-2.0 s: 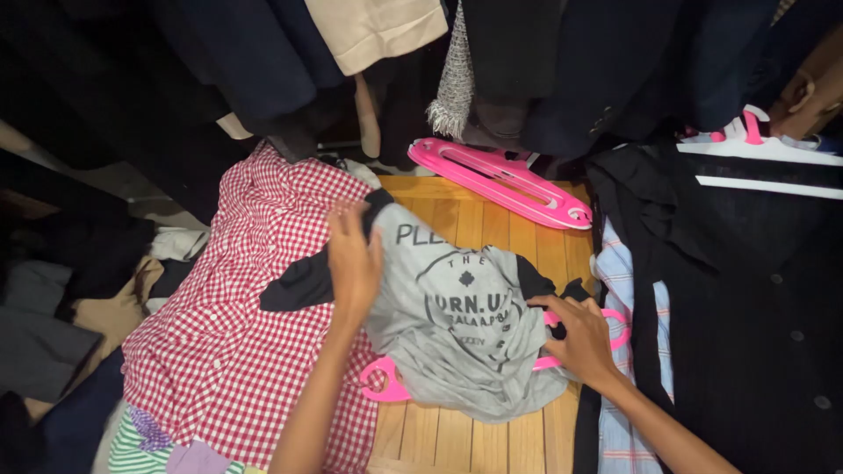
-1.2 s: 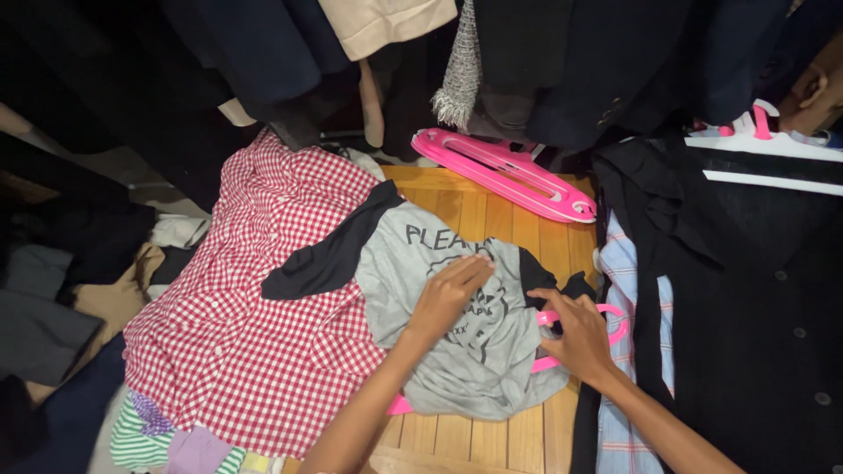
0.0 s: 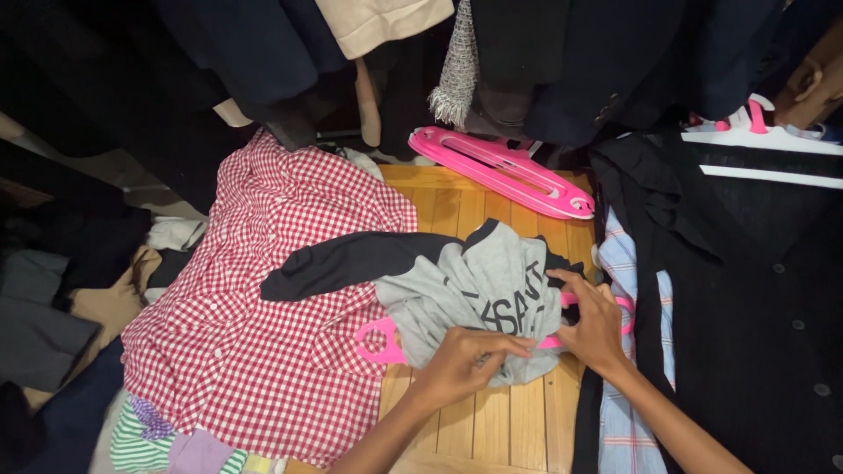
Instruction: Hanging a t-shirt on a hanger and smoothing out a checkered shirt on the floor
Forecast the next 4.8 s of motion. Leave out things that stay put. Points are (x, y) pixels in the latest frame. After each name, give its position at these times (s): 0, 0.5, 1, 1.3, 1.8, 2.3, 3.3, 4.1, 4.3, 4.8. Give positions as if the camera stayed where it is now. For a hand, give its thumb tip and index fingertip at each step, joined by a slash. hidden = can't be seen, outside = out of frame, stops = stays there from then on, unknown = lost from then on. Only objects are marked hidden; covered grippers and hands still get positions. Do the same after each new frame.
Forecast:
gray printed t-shirt with black sleeves: (468, 296) (477, 320) (475, 323) (459, 310) (484, 312) (477, 313) (475, 295) (465, 279) (461, 273) (467, 284)
pink plastic hanger: (498, 324) (506, 334) (506, 332) (501, 324) (508, 316) (507, 316) (504, 304) (508, 297) stops
left hand: (506, 352)/(531, 354) (503, 270)/(510, 263) (530, 264)/(518, 267) (570, 316)/(562, 319) (459, 227)/(450, 215) (418, 247)/(417, 240) (405, 285)/(408, 283) (345, 269)/(348, 273) (322, 273)/(327, 276) (394, 291)/(398, 303)
right hand: (547, 313)/(548, 275) (539, 318)/(545, 279) (540, 324)/(547, 273) (543, 323)/(549, 266) (561, 327)/(558, 278) (558, 323)/(556, 281) (561, 315)/(562, 277) (559, 312)/(569, 276) stops

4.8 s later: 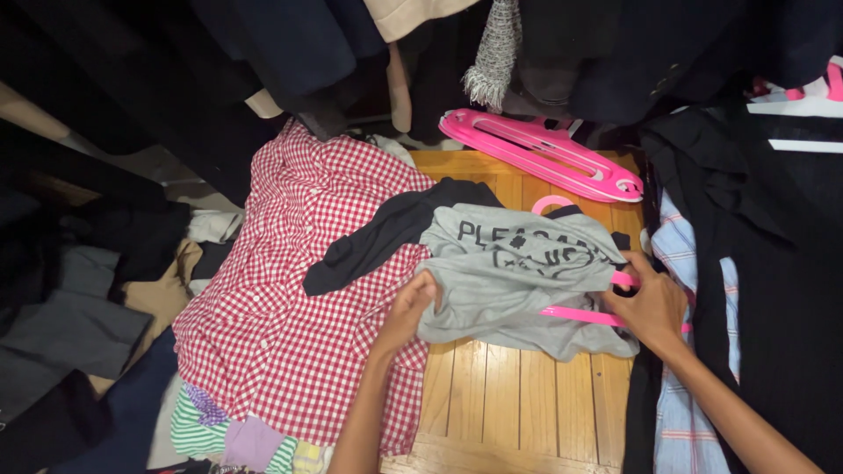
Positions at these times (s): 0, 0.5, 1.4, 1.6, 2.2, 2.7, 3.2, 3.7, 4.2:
gray printed t-shirt with black sleeves: (507, 274) (506, 280) (508, 279) (509, 279) (511, 283) (512, 282) (517, 296) (520, 296) (520, 302)
left hand: (433, 282)/(438, 294) (479, 357)/(492, 362) (429, 277)/(425, 306) (430, 277)/(435, 298) (445, 287)/(461, 303) (459, 295)/(461, 321) (508, 388)/(485, 407) (508, 335)/(502, 300) (502, 319)/(501, 318)

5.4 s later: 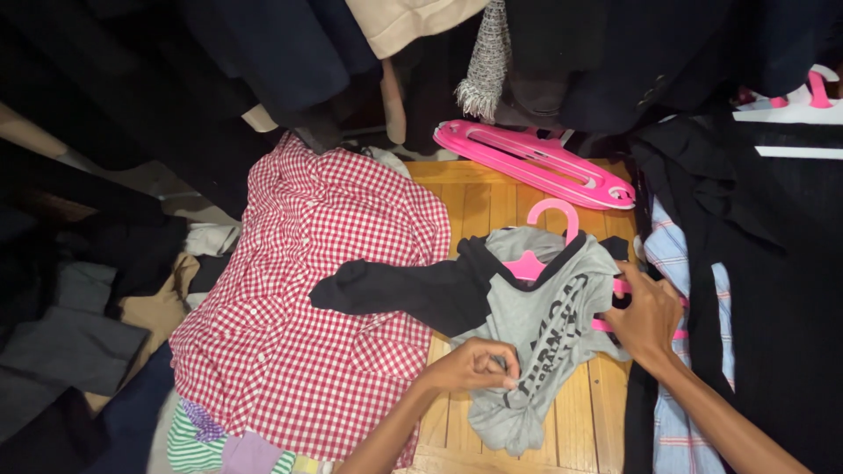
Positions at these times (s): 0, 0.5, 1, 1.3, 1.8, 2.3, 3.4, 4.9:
gray printed t-shirt with black sleeves: (527, 323) (525, 327) (515, 329) (512, 327) (516, 336) (516, 336) (521, 334) (523, 340)
pink plastic hanger: (540, 290) (537, 289) (536, 282) (536, 280) (533, 289) (524, 296) (534, 291) (524, 300)
left hand: (515, 387)/(516, 380) (416, 293)/(416, 272) (355, 289)/(354, 274) (370, 288)/(362, 270) (471, 307)/(473, 286) (473, 308)/(472, 310) (388, 289)/(391, 293) (459, 309)/(451, 300)
right hand: (608, 304)/(614, 269) (612, 299)/(618, 269) (610, 292)/(622, 265) (611, 295)/(620, 265) (599, 298)/(604, 282) (599, 297)/(599, 281) (608, 296)/(612, 276) (591, 295)/(596, 274)

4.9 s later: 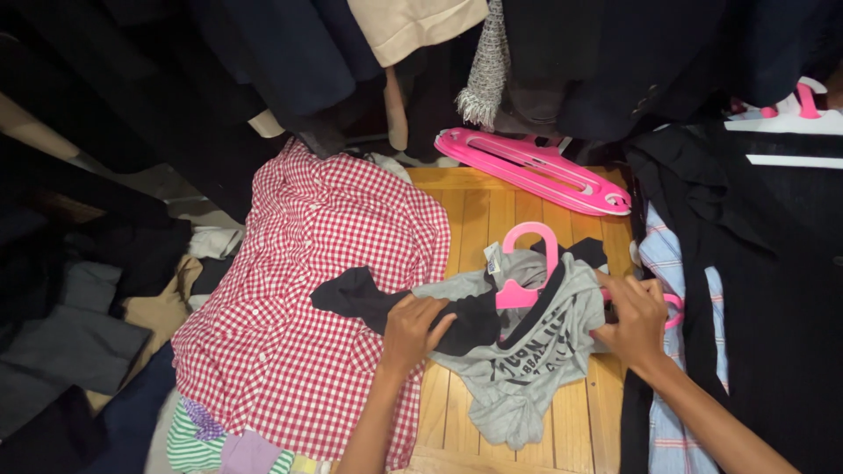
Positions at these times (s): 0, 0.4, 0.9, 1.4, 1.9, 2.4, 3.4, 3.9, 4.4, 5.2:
gray printed t-shirt with black sleeves: (520, 345) (523, 341) (528, 322) (536, 323) (534, 326) (527, 316) (519, 325) (514, 333) (514, 334) (529, 348)
pink plastic hanger: (522, 305) (506, 306) (476, 292) (475, 294) (472, 289) (464, 274) (458, 255) (455, 249) (460, 249) (489, 283)
left hand: (457, 314)/(449, 304) (444, 313)/(439, 303) (417, 302)/(411, 294) (417, 303)/(411, 294) (418, 299)/(411, 292) (407, 292)/(400, 288) (404, 284)/(390, 281) (400, 282)/(385, 279) (394, 284)/(385, 285) (398, 300)/(387, 300)
right hand: (588, 301)/(593, 280) (627, 288)/(611, 255) (648, 279)/(639, 266) (668, 271)/(627, 267) (602, 292)/(620, 269) (602, 282)/(612, 281) (567, 334)/(566, 333) (566, 360)/(549, 358) (587, 305)/(576, 281) (709, 240)/(690, 234)

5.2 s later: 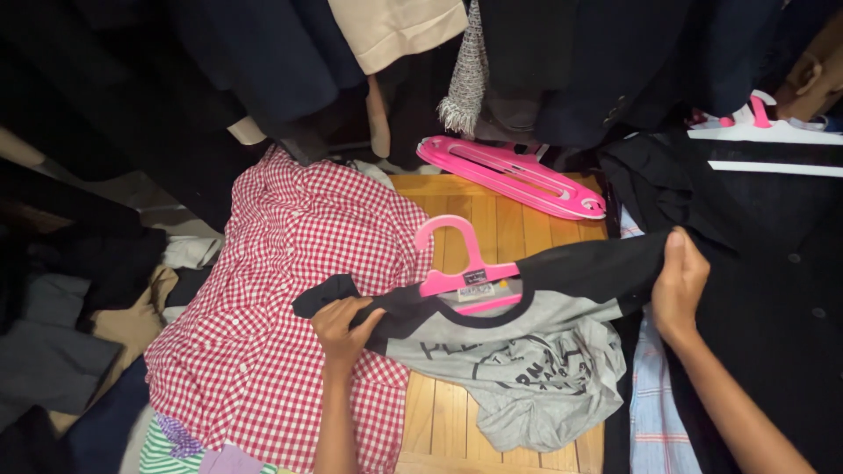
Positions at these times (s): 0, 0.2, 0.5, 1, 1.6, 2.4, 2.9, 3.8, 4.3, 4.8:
gray printed t-shirt with black sleeves: (514, 349) (505, 346) (504, 342) (511, 346) (511, 339) (503, 338) (476, 294) (482, 300) (475, 288) (487, 279)
pink plastic hanger: (474, 286) (456, 274) (470, 262) (494, 272) (491, 259) (465, 265) (378, 226) (375, 219) (334, 215) (323, 219)
left hand: (384, 305)/(373, 305) (371, 301)/(358, 304) (389, 296)/(379, 298) (395, 299)/(393, 300) (395, 296)/(375, 277) (393, 299)/(391, 290) (326, 290)/(322, 285) (332, 280)/(323, 279) (306, 282)/(296, 283) (300, 285)/(292, 288)
right hand: (679, 241)/(662, 235) (652, 221)/(625, 221) (557, 234)/(547, 221) (521, 260)/(522, 257) (534, 245)/(539, 243) (526, 244)/(550, 210) (543, 227)/(544, 239) (598, 320)/(563, 288) (565, 274)/(554, 236) (612, 291)/(586, 259)

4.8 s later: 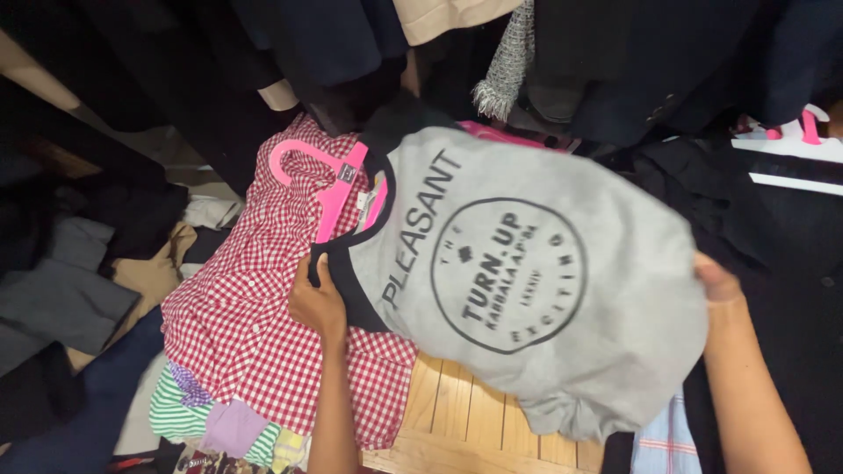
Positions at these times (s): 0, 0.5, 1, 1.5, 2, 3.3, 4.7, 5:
gray printed t-shirt with black sleeves: (507, 270) (531, 268) (488, 260) (475, 257) (484, 235) outside (822, 209) (812, 210)
pink plastic hanger: (349, 192) (349, 193) (347, 195) (350, 195) (367, 195) outside (833, 123) (831, 129)
left hand: (320, 255)/(311, 258) (323, 257)/(313, 259) (322, 257)/(313, 260) (325, 255)/(312, 258) (324, 259)/(312, 260) (743, 184)/(711, 185) (721, 118)/(718, 119) (726, 145)/(724, 132)
right hand: (634, 296)/(610, 261) (707, 275)/(679, 200) (632, 267)/(602, 246) (586, 363)/(566, 288) (612, 269)/(624, 251) outside outside outside

